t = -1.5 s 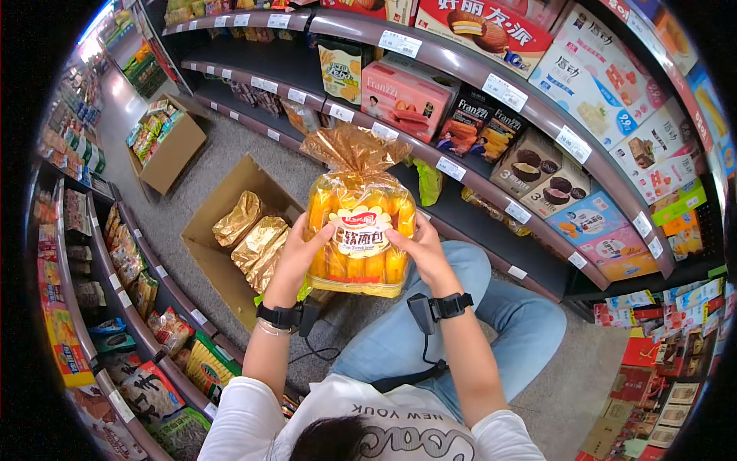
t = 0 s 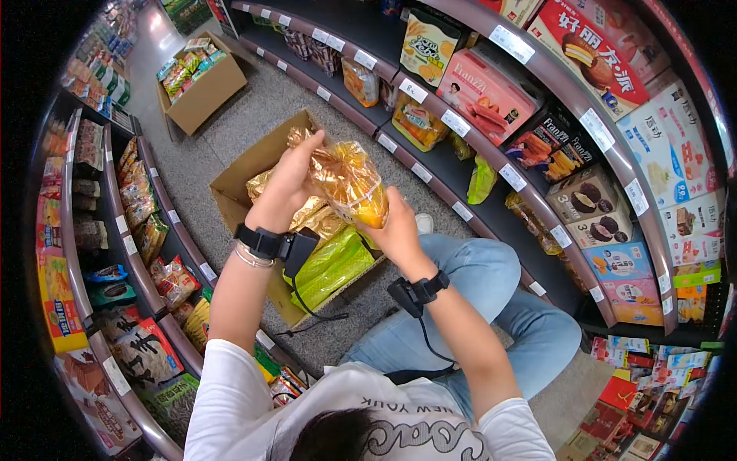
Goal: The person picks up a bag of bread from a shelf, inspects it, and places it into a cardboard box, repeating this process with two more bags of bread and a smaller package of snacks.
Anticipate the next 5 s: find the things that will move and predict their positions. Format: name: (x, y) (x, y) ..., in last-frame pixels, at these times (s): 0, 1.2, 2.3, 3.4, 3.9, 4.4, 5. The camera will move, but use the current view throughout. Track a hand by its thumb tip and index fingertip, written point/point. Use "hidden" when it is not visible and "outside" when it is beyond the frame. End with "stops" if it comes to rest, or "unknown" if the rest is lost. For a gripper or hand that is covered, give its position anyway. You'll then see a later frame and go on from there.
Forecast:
bread bag with gold top and red-white label: (346, 182) (373, 221) (379, 222) hidden hidden hidden hidden
left hand: (322, 131)/(329, 144) (368, 206)/(375, 209) (370, 182)/(362, 171) (409, 105)/(401, 100) (413, 95)/(410, 90) (413, 103)/(402, 97) (405, 110)/(397, 115)
right hand: (360, 220)/(382, 200) (388, 217)/(389, 205) (427, 199)/(426, 193) (439, 133)/(446, 131) (428, 130)/(434, 130) (425, 140)/(432, 139) (430, 146)/(437, 134)

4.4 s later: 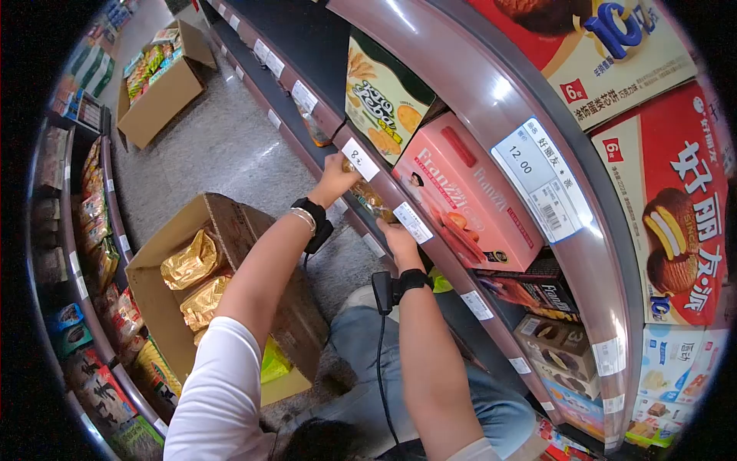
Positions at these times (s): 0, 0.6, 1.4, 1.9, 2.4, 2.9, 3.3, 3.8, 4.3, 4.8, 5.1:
bread bag with gold top and green label: (368, 196) (358, 227) (405, 364) (452, 455) outside (345, 452) (307, 439) (187, 394) (157, 337) (162, 306) (163, 274)
left hand: (365, 170)/(354, 154) (338, 198)/(332, 197) (339, 326)/(354, 273) outside/(441, 411) outside outside/(302, 436) (275, 456)/(260, 424) (168, 398)/(131, 355) (151, 359)/(132, 333) (157, 325)/(142, 313) (182, 286)/(167, 277)
right hand: (375, 223)/(389, 215) (371, 251)/(385, 232) (465, 381)/(471, 355) (530, 456)/(530, 445) outside outside/(422, 447) (346, 453)/(386, 416) (240, 424)/(244, 415) (183, 356)/(157, 313) (188, 354)/(146, 326) (207, 328)/(176, 296)

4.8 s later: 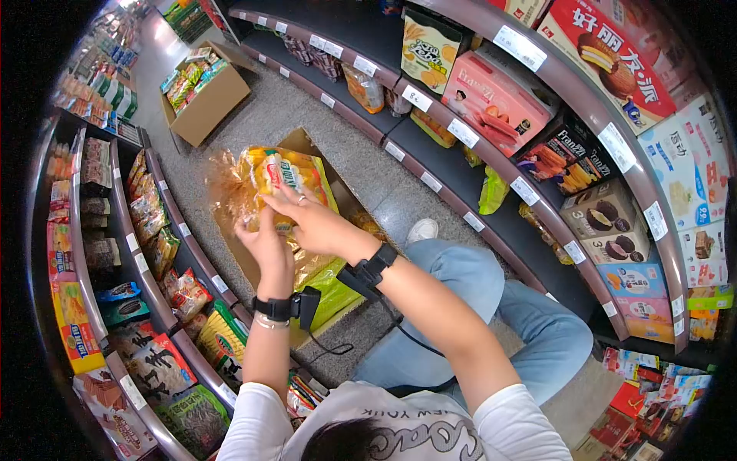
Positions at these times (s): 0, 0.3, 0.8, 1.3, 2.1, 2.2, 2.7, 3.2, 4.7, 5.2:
bread bag with gold top and green label: (280, 184) (279, 166) (317, 174) (322, 174) (321, 180) (322, 178) (329, 182) (328, 191) (341, 203) (341, 203)
left hand: (269, 206)/(248, 207) (294, 178)/(276, 179) (339, 187)/(327, 188) (344, 194)/(344, 193) (337, 207)/(338, 212) (331, 202)/(333, 206) (330, 169)/(313, 156) (338, 200)/(338, 193) (318, 226)/(313, 226) (336, 228)/(331, 226)
right hand: (301, 224)/(266, 192) (321, 199)/(298, 171) (339, 188)/(329, 169) (333, 185)/(333, 162) (337, 196)/(341, 192) (339, 196)/(344, 194) (356, 181)/(354, 183) (379, 164)/(376, 165) outside outside

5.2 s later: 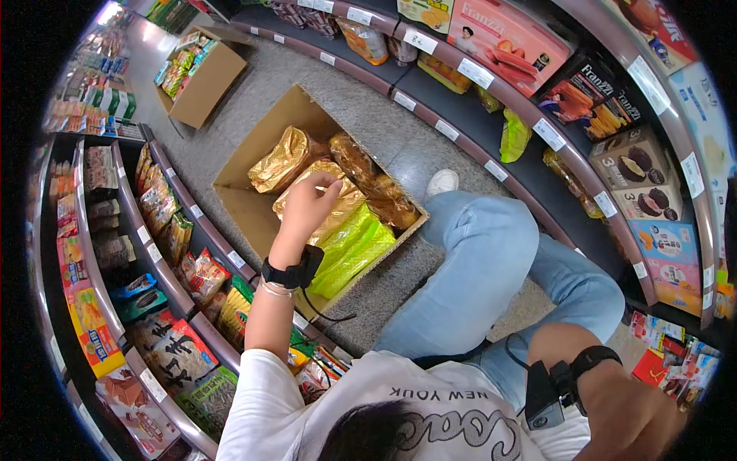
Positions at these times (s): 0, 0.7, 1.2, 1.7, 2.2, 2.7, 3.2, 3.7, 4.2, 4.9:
lime green snack bag: (515, 136) (515, 136) (517, 138) (510, 141) (499, 138) (530, 155) (516, 142) (503, 131) (491, 121) (495, 110)
left hand: (339, 185)/(334, 183) (480, 171)/(479, 170) (519, 132)/(504, 127) (508, 128)/(501, 129) (486, 129)/(479, 130) (534, 150)/(531, 148) (527, 136)/(527, 136) (515, 123)/(513, 125) (508, 111)/(507, 104) (488, 128)/(482, 121)

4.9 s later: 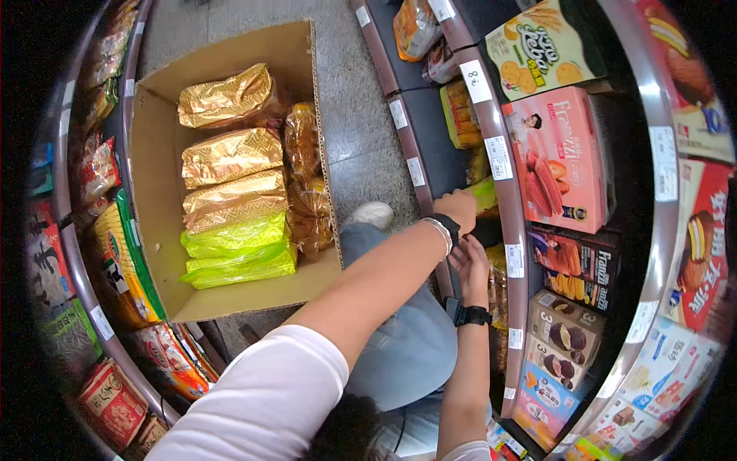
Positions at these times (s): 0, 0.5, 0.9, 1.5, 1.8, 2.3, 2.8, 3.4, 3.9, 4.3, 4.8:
bread bag with gold top and red-white label: (311, 214) (311, 214) (311, 214) (310, 226) (309, 226) (306, 199) (303, 176) (286, 144) (295, 157) stops
bread bag with gold top and green label: (303, 141) (303, 141) (303, 141) (299, 148) (297, 148) (294, 125) (294, 109) (278, 95) (282, 102) stops
lime green snack bag: (481, 195) (475, 209) stops
open cardboard box of gold and green bags: (236, 179) (236, 179) (236, 179) (235, 175) (234, 172) (235, 147) (229, 129) (215, 125) (222, 129) (218, 133) (215, 130)
left hand: (466, 213)/(464, 201) (437, 228)/(434, 207) (230, 262)/(218, 232) (168, 213)/(164, 192) (161, 214)/(161, 194) (163, 180)/(165, 166) (153, 167)/(155, 155) (144, 166)/(144, 154) (154, 155)/(155, 140) (158, 155)/(158, 147) (157, 155)/(163, 156)
right hand: (471, 244)/(468, 235) (517, 302)/(515, 281) (319, 301)/(358, 262) (326, 272)/(349, 241) (325, 268)/(345, 237) (325, 242)/(344, 210) (318, 210)/(338, 185) (283, 187)/(317, 162) (295, 199)/(327, 170) (292, 203)/(329, 175) (294, 203)/(326, 180)

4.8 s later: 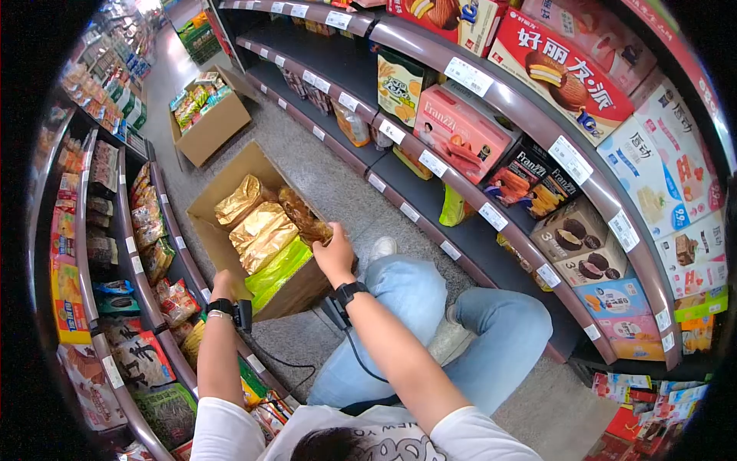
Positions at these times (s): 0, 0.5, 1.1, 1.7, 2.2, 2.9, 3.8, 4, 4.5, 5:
bread bag with gold top and red-white label: (316, 232) hidden hidden hidden hidden (279, 226) hidden hidden hidden hidden
bread bag with gold top and green label: (294, 207) hidden hidden hidden hidden (264, 205) hidden hidden hidden hidden
open cardboard box of gold and green bags: (263, 234) (266, 233) (268, 239) (256, 230) (240, 232) (242, 226) stops
left hand: (228, 266)/(232, 267) (223, 273)/(230, 275) (228, 271)/(235, 275) (212, 273)/(220, 277) (204, 270)/(211, 274) (203, 259)/(206, 257) (316, 130)/(317, 127) (334, 122)/(332, 120) (349, 107)/(337, 95) (339, 105)/(338, 103)
right hand: (318, 242)/(330, 225) (334, 244)/(336, 227) (367, 206)/(366, 200) (298, 219)/(301, 208) (284, 215)/(285, 210) (295, 219)/(298, 212) (327, 158)/(329, 155) (344, 146)/(346, 145) (347, 152)/(350, 150) (339, 145)/(345, 144)

